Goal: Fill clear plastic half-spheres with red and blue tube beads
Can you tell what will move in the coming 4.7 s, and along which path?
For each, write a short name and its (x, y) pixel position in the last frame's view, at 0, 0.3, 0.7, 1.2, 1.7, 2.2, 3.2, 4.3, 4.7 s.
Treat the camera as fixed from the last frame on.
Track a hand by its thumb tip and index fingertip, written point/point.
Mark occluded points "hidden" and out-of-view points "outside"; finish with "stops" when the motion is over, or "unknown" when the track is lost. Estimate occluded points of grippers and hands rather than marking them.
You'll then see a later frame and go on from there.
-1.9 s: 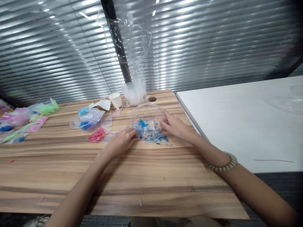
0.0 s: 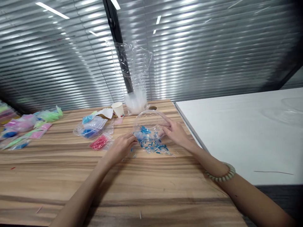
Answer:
clear plastic half-sphere: (151, 124) (151, 122) (150, 123) (150, 125) (149, 129) (148, 130) stops
right hand: (164, 129)/(159, 113) (165, 127)/(162, 111) (165, 127)/(160, 113) (165, 128)/(159, 114) (165, 131)/(156, 116) stops

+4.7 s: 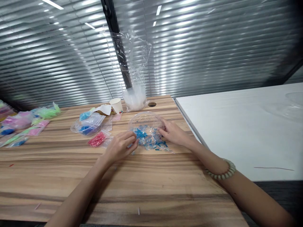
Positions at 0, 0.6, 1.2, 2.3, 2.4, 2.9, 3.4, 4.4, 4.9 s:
left hand: (137, 140)/(135, 145) (138, 142)/(136, 147) (139, 143)/(137, 148) (123, 127)/(121, 134) (122, 126)/(120, 130) (118, 126)/(121, 125) (132, 135)/(141, 131) (137, 143)/(150, 138) (142, 148)/(149, 145)

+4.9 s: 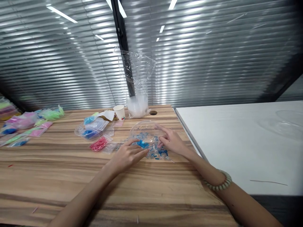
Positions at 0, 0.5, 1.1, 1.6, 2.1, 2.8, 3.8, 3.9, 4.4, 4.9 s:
clear plastic half-sphere: (146, 136) (148, 136) (146, 132) (146, 134) (147, 133) (154, 125) (153, 127) (153, 128) (156, 126) (155, 128)
left hand: (144, 154)/(150, 151) (145, 154)/(146, 153) (141, 151)/(146, 148) (141, 150)/(145, 150) (142, 151)/(145, 150) (138, 143)/(139, 145) (144, 151)/(145, 152) (143, 151)/(144, 152) (140, 148)/(142, 152) (139, 142)/(142, 143)
right hand: (161, 139)/(154, 123) (162, 137)/(155, 123) (161, 137)/(155, 123) (160, 138)/(153, 128) (162, 138)/(155, 125) (166, 130)/(166, 116) (166, 131)/(162, 118) (167, 131)/(163, 117) (167, 130)/(164, 121) (167, 131)/(164, 122)

